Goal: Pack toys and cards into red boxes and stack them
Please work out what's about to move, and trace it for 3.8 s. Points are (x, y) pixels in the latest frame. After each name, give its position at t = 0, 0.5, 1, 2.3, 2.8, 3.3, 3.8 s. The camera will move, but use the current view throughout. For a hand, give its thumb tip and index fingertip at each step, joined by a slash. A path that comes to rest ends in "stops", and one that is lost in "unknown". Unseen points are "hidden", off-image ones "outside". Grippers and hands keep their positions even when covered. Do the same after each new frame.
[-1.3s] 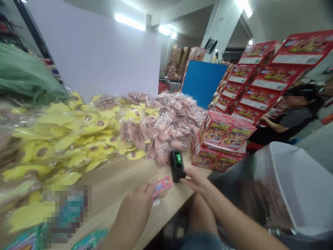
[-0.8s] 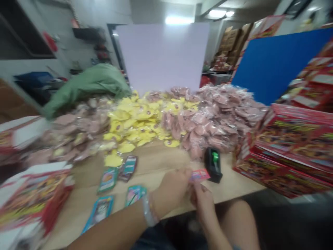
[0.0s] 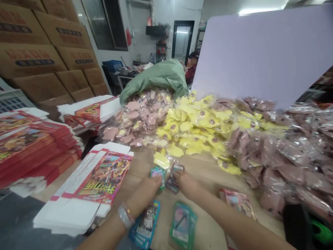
red printed toy box: (238, 208) (238, 208) (238, 208) (161, 207) (224, 224) outside outside
small bunch of picture cards: hidden (172, 179) (254, 238) (169, 136) outside hidden hidden
right hand: (176, 181)/(172, 179) (176, 188)/(178, 189) (263, 231)/(250, 217) (173, 130)/(173, 131) outside unknown

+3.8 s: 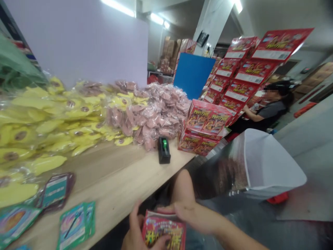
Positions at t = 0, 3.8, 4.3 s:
red printed toy box: (164, 233) (163, 224) (161, 225)
right hand: (171, 209)/(156, 215) (169, 188)/(156, 186) (161, 193)/(154, 188)

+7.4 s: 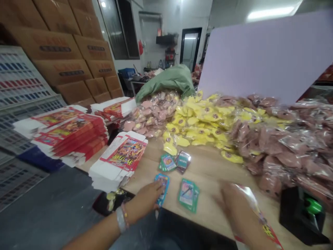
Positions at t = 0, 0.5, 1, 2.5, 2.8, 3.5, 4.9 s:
red printed toy box: (252, 219) (244, 214) (253, 213) outside outside outside (283, 232)
left hand: (162, 208)/(170, 189) (158, 203)/(164, 204) (259, 248)/(278, 232) outside/(293, 222) unknown
right hand: (216, 201)/(216, 190) (188, 208)/(186, 211) (301, 219)/(288, 211) outside outside outside (294, 237)/(295, 227)

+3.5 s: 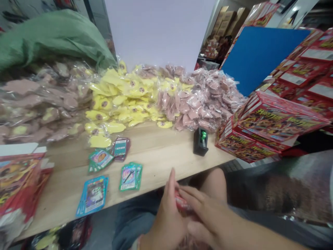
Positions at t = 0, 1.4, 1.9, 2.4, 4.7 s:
red printed toy box: (186, 219) (189, 162) (183, 159) (280, 116) hidden
red printed toy box: (13, 177) (13, 177) (133, 161) (222, 149) (200, 215)
left hand: (192, 216)/(172, 175) (185, 168)/(182, 158) unknown
right hand: (188, 222)/(176, 200) (190, 163)/(192, 156) (178, 162)/(183, 152) (282, 112)/(303, 108) (222, 181)/(204, 175)

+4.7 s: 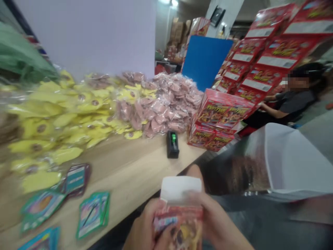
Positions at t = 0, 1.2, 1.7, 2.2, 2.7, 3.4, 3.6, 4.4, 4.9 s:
red printed toy box: (178, 226) (176, 238) (164, 214) (154, 156) (169, 164) (147, 168) (147, 168) (147, 168) (144, 170)
small bunch of picture cards: hidden hidden hidden hidden hidden hidden hidden (100, 185) (165, 149)
left hand: (164, 218)/(159, 200) (165, 227)/(158, 202) (145, 204)/(152, 194) (143, 157)/(145, 151) (149, 173)/(152, 164) (37, 226)/(47, 212) unknown
right hand: (184, 186)/(171, 183) (166, 217)/(159, 212) (184, 176)/(179, 173) (174, 150)/(174, 154) unknown

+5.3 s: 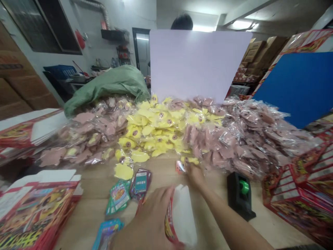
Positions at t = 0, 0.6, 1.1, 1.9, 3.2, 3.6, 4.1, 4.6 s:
red printed toy box: (169, 215) (150, 198) (178, 202) outside (220, 216) (216, 216) (217, 213) hidden
small bunch of picture cards: (182, 167) (185, 179) hidden hidden hidden hidden hidden hidden
left hand: outside/(175, 187) (168, 235)/(165, 187) (215, 243)/(211, 196) outside (225, 234)/(228, 217) (224, 232)/(219, 223) outside/(191, 218) unknown
right hand: (186, 166)/(185, 166) (187, 169)/(189, 168) (229, 225)/(221, 221) outside (246, 194)/(243, 196) (243, 234)/(243, 247) unknown

